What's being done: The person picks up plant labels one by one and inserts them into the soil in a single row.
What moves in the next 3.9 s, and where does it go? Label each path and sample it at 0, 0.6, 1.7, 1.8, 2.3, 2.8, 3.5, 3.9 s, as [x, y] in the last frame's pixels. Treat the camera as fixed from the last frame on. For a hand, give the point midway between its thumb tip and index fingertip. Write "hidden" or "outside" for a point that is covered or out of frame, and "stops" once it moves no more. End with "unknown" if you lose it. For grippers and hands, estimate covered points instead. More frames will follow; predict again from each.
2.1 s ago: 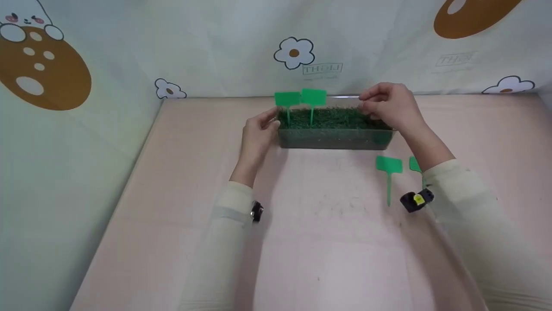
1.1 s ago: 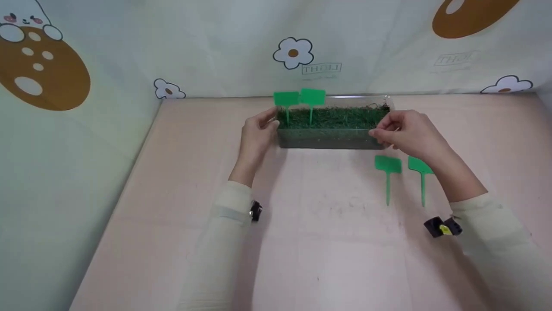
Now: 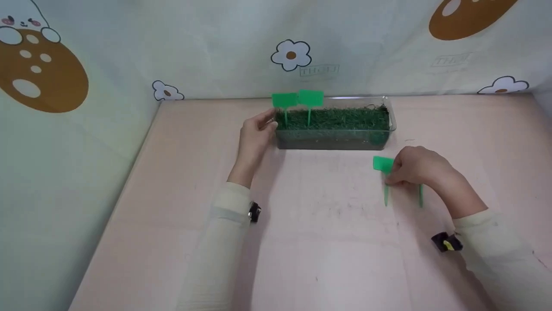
green T-shaped plant label: [385, 167] [370, 169] [365, 147] [364, 145] [365, 131] [363, 112] [357, 91] [345, 96]
right hand: [387, 185] [389, 186] [369, 164] [369, 162] [367, 150] [362, 132] [344, 103] [335, 107]

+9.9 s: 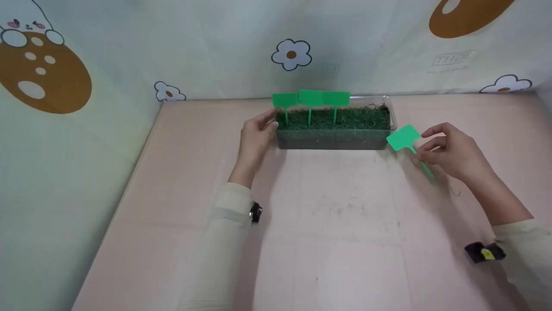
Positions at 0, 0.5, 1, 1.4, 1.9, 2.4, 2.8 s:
green T-shaped plant label: [405, 139] [415, 128] [420, 103] [413, 87] [393, 78] [381, 87] [374, 98]
right hand: [416, 148] [424, 143] [422, 121] [408, 108] [388, 97] [369, 97] [366, 109]

